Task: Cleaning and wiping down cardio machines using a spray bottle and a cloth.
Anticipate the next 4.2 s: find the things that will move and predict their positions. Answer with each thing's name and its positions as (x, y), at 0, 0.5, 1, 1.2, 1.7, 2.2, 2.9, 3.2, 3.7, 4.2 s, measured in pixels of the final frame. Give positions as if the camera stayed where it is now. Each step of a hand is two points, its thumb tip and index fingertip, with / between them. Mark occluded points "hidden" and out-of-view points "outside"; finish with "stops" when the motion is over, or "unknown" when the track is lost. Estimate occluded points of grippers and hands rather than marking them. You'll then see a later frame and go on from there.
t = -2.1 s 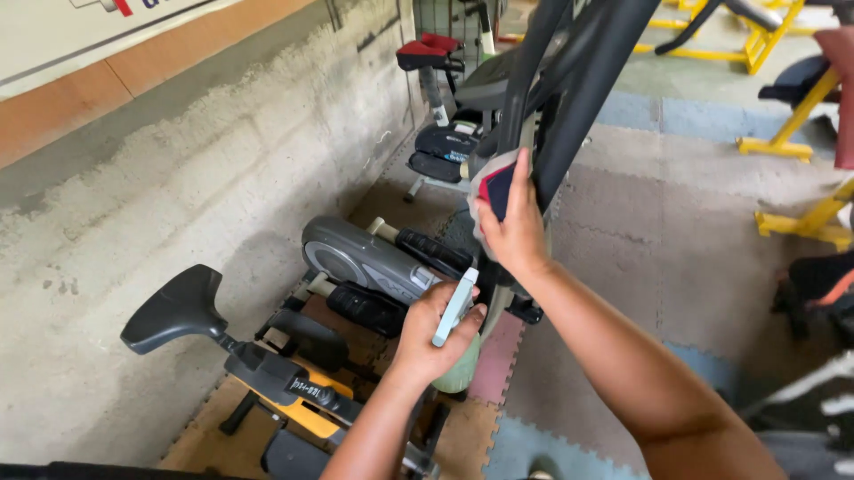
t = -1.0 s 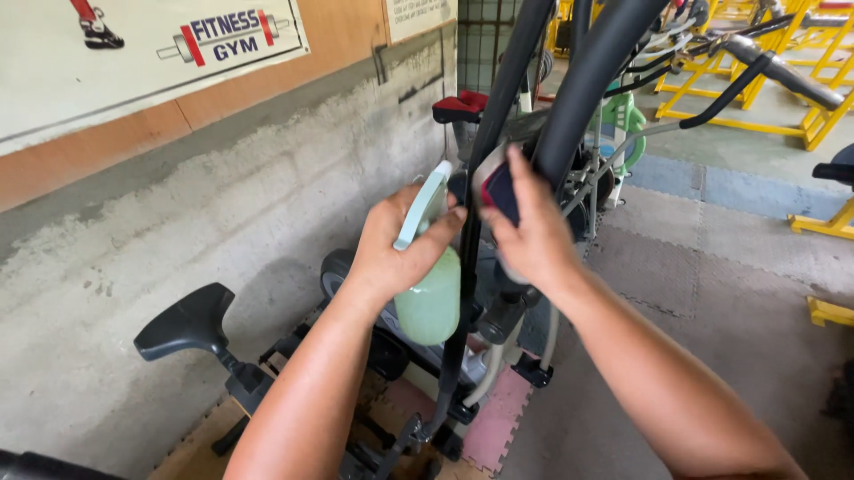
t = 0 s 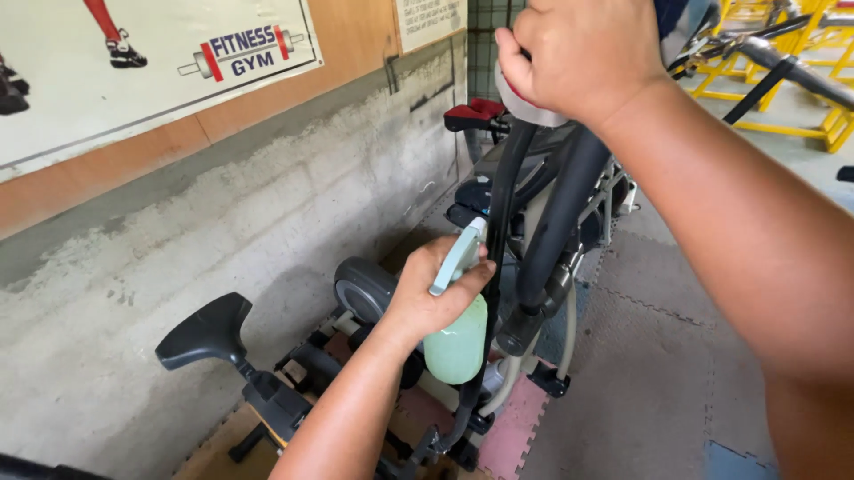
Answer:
pale green spray bottle: (455, 317) (453, 347) (471, 389) (462, 429) outside outside outside outside outside outside
navy, red and grey cloth: (560, 87) (523, 227) (504, 229) (497, 229) (492, 297) (480, 439) (406, 461) (397, 453) stops
left hand: (488, 270)/(481, 257) (476, 301)/(473, 287) (487, 335)/(477, 325) (475, 377)/(464, 370) outside outside outside outside outside outside
right hand: (519, 60)/(542, 59) (471, 282)/(475, 272) unknown

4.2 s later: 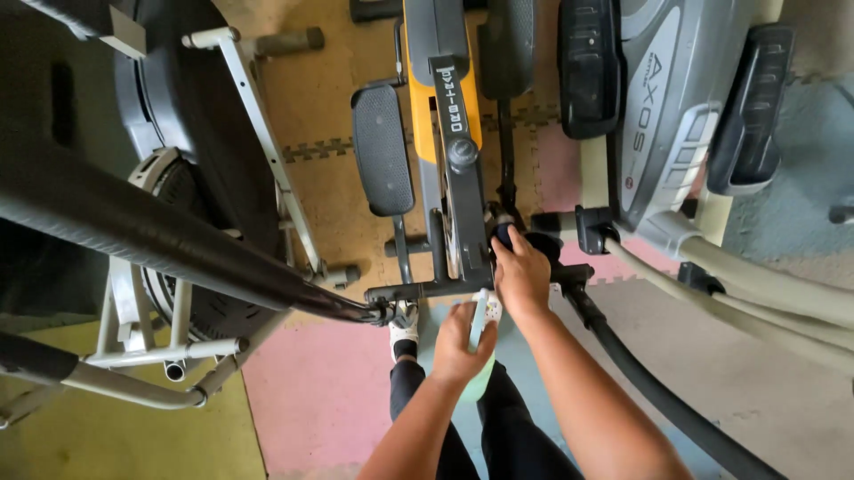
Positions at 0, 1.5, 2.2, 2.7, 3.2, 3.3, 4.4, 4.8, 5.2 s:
pale green spray bottle: (478, 349) (450, 386) (455, 390) (465, 397) (460, 392) (457, 394) (391, 399) (416, 380) (417, 351)
navy, red and grey cloth: (531, 245) (516, 269) (491, 277) (523, 262) (479, 277) (503, 271) (411, 282) (419, 261) (427, 216)
left hand: (490, 320)/(485, 299) (464, 357)/(461, 337) (466, 360)/(459, 343) (473, 364)/(466, 352) (469, 363)/(463, 347) (465, 362)/(457, 344) (406, 369)/(397, 352) (426, 355)/(421, 331) (424, 332)/(417, 312)
right hand: (498, 253)/(496, 227) (482, 303)/(479, 270) (489, 294)/(482, 278) (509, 305)/(497, 282) (481, 313)/(472, 289) (490, 306)/(482, 285) (414, 305)/(405, 283) (416, 278)/(423, 246) (417, 224)/(418, 206)

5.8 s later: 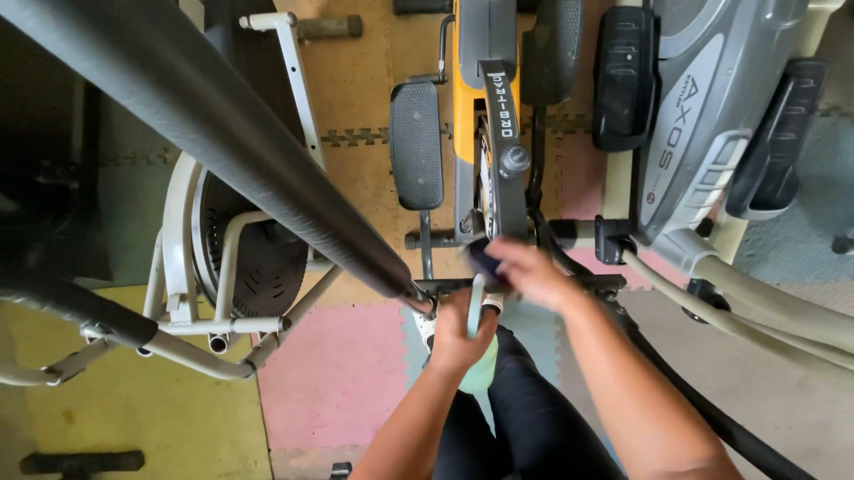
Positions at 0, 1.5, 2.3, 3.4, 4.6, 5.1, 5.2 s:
pale green spray bottle: (478, 341) (493, 323) (453, 374) (440, 394) (285, 446) (260, 369) (260, 374)
navy, red and grey cloth: (486, 259) (493, 190) (479, 254) (538, 287) outside (303, 198) (264, 81)
left hand: (490, 313)/(484, 300) (503, 299)/(492, 286) (467, 348)/(453, 327) (458, 371)/(443, 348) (292, 411)/(271, 385) (286, 334)/(259, 308) (278, 330)/(250, 303)
right hand: (504, 267)/(489, 249) (488, 215)/(498, 179) (469, 273)/(460, 254) (543, 319)/(521, 302) (124, 91)/outside (312, 215)/(323, 161) (258, 75)/outside

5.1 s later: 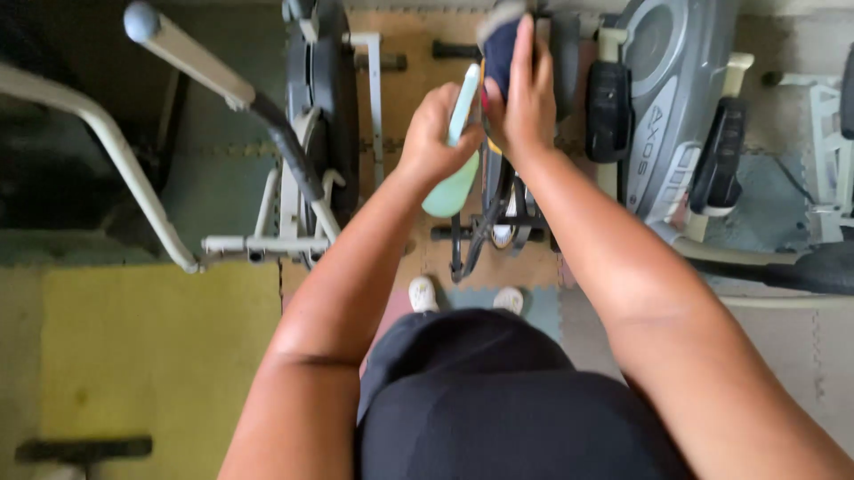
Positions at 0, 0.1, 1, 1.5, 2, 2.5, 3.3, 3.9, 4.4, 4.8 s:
pale green spray bottle: (454, 160) (459, 156) (445, 139) (440, 143) (445, 170) (452, 175) (465, 242) (484, 293) (484, 286) (451, 128)
navy, red and grey cloth: (500, 56) (491, 1) outside (501, 21) outside (509, 76) (487, 210) (477, 218) (513, 158) outside
left hand: (476, 134)/(471, 111) (479, 123)/(473, 102) (460, 109)/(457, 86) (459, 111)/(456, 83) (459, 129)/(458, 104) (463, 148)/(462, 125) (472, 225)/(469, 207) (487, 273)/(482, 253) (487, 261)/(482, 241) (463, 105)/(460, 70)
right hand: (489, 78)/(532, 23) (483, 1)/outside outside (484, 20)/outside outside (491, 90)/(532, 52) (481, 197)/(496, 188) (499, 199)/(480, 200) (544, 138)/(529, 140) outside

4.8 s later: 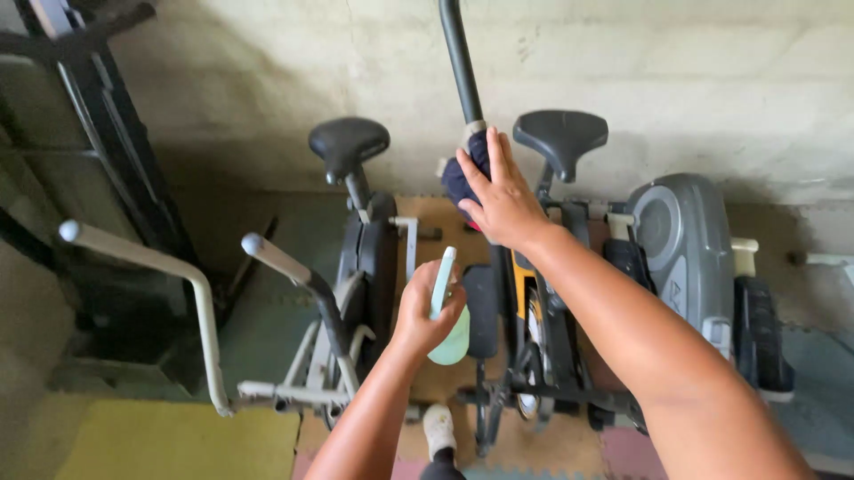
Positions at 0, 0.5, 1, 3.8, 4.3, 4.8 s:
pale green spray bottle: (447, 317) (431, 234) (452, 196) (426, 154) (436, 213) (450, 265)
navy, red and grey cloth: (467, 173) (449, 69) (444, 4) hidden (471, 119) (498, 220)
left hand: (457, 300)/(454, 276) (444, 203)/(440, 181) (461, 164)/(456, 138) (434, 120)/(433, 99) (451, 182)/(450, 164) (469, 243)/(465, 223)
right hand: (463, 200)/(466, 147) (442, 91)/(485, 27) (427, 8)/outside unknown

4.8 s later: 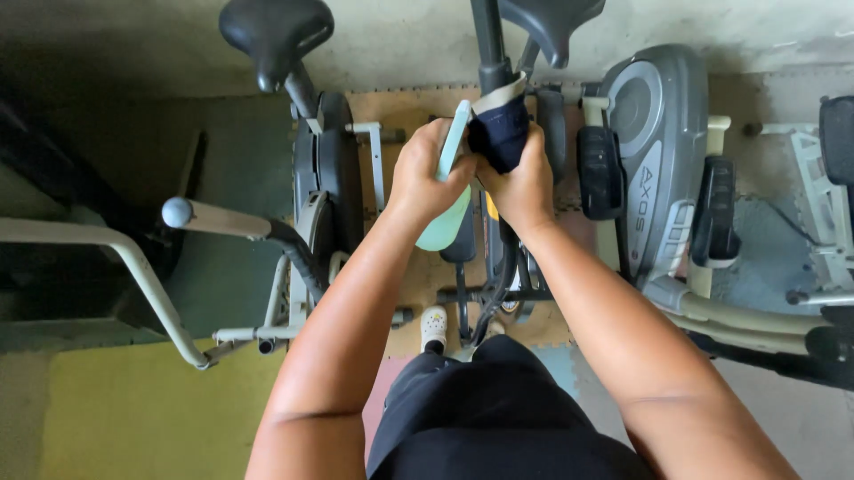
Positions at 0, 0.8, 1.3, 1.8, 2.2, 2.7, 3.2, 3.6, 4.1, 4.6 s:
pale green spray bottle: (446, 193) (433, 354) (470, 380) (473, 373) (486, 360) (483, 365) (477, 363) (463, 356) (459, 356) (453, 353)
navy, red and grey cloth: (499, 127) (561, 306) (563, 300) (510, 300) (513, 298) (505, 309) (508, 307) (492, 331) (483, 347) (481, 334)
left hand: (467, 164)/(461, 137) (440, 325)/(433, 304) (478, 360)/(471, 337) (484, 362)/(481, 338) (499, 352)/(498, 330) (496, 354)/(496, 333) (490, 352)/(491, 332) (476, 345)/(477, 324) (471, 342)/(471, 322) (464, 339)/(462, 317)
right hand: (474, 158)/(516, 125) (559, 326)/(574, 298) (563, 304)/(583, 284) (514, 294)/(516, 305) (520, 303)/(514, 300) (501, 319)/(500, 307) (519, 306)/(517, 304) (505, 318)/(512, 302) (495, 326)/(500, 313) (486, 336)/(489, 314)

